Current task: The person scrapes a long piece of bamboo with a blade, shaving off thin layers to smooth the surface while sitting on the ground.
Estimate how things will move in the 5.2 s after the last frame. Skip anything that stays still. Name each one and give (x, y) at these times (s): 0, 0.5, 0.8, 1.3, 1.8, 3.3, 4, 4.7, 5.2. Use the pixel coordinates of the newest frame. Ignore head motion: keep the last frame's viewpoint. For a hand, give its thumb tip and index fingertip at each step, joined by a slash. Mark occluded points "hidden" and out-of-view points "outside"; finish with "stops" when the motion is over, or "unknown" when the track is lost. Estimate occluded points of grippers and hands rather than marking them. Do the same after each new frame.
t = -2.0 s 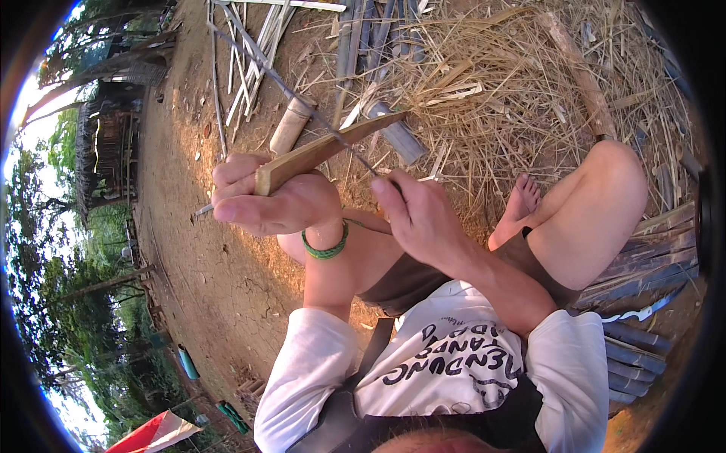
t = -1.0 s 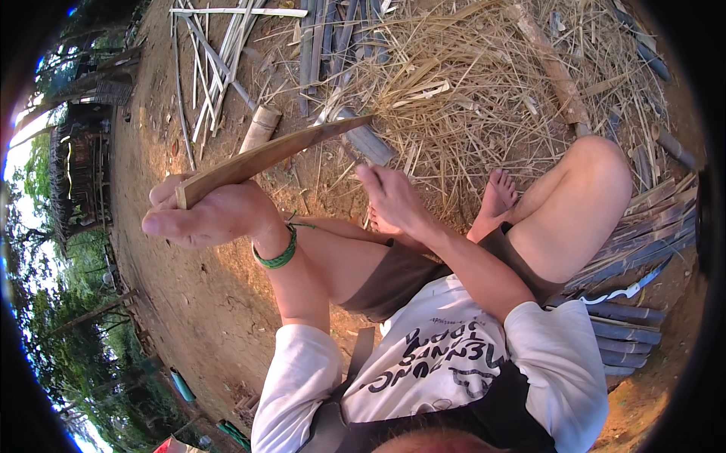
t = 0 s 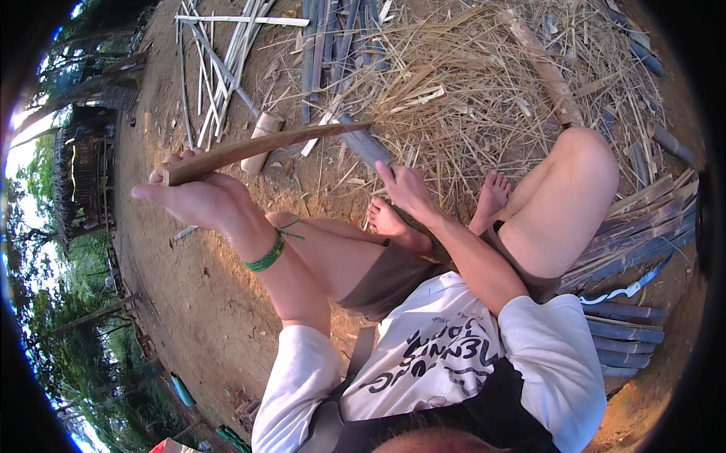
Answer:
long flat bamboo strip: (263, 144) (271, 153) (274, 159) (263, 162) (277, 160) (261, 151) (271, 135) (269, 146) (270, 147)
long dark machete blade: (354, 134) (345, 127) (243, 148) (299, 129) (342, 117) (359, 137) (356, 135) (354, 132) (362, 137)
left hand: (133, 203)/(178, 176) (151, 198)/(196, 194) (157, 199)/(199, 200) (164, 193)/(198, 198) (174, 199)/(209, 205) (150, 179)/(179, 187) (156, 160)/(184, 161) (174, 178)/(188, 180) (174, 181)/(185, 180)
right hand: (381, 164)/(391, 181) (368, 162)/(379, 179) (340, 191)/(354, 197) (356, 184)/(370, 195) (375, 155)/(388, 174) (394, 169)/(408, 183) (347, 170)/(359, 187) (380, 165)/(390, 182) (390, 166)/(400, 175)

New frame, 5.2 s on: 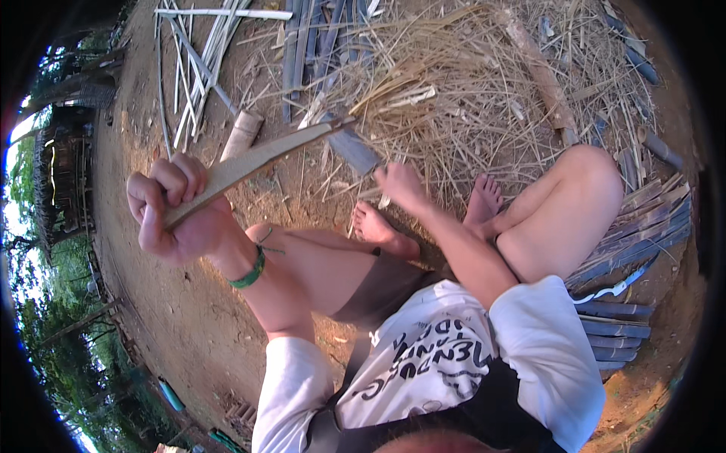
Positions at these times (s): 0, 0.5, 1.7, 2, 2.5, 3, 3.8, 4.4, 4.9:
long flat bamboo strip: (255, 160) hidden (250, 169) (269, 188) (281, 190) (273, 184) (257, 173) (249, 155) (242, 158)
long dark machete blade: (349, 136) (340, 140) (308, 108) (206, 151) (197, 176) (190, 197) (347, 136) (332, 131) (341, 133)
right hand: (379, 168)/(388, 176) (361, 171)/(367, 180) (350, 174)/(361, 188) (321, 221)/(335, 237) (338, 214)/(344, 227) (314, 237)/(328, 231) (373, 167)/(382, 192) (357, 163)/(372, 186) (367, 170)/(376, 188)

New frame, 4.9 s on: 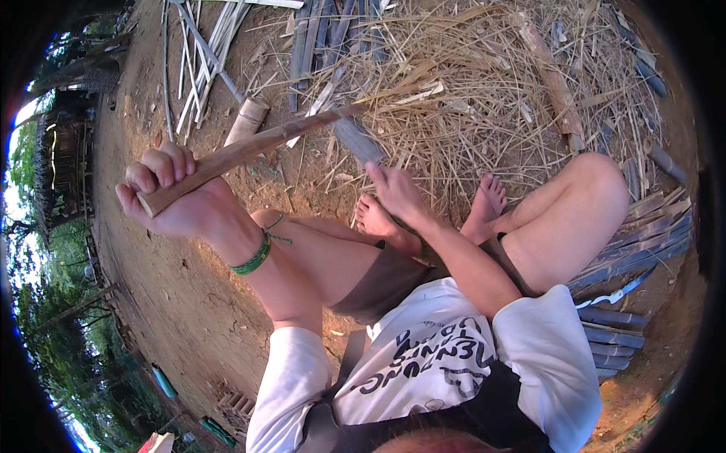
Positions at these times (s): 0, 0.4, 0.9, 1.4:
left hand: (121, 188)/(152, 192) (119, 179)/(154, 188) (119, 171)/(153, 183) (124, 166)/(159, 186)
right hand: (370, 165)/(379, 184) (376, 157)/(385, 181) (380, 156)/(387, 175) (380, 147)/(390, 171)

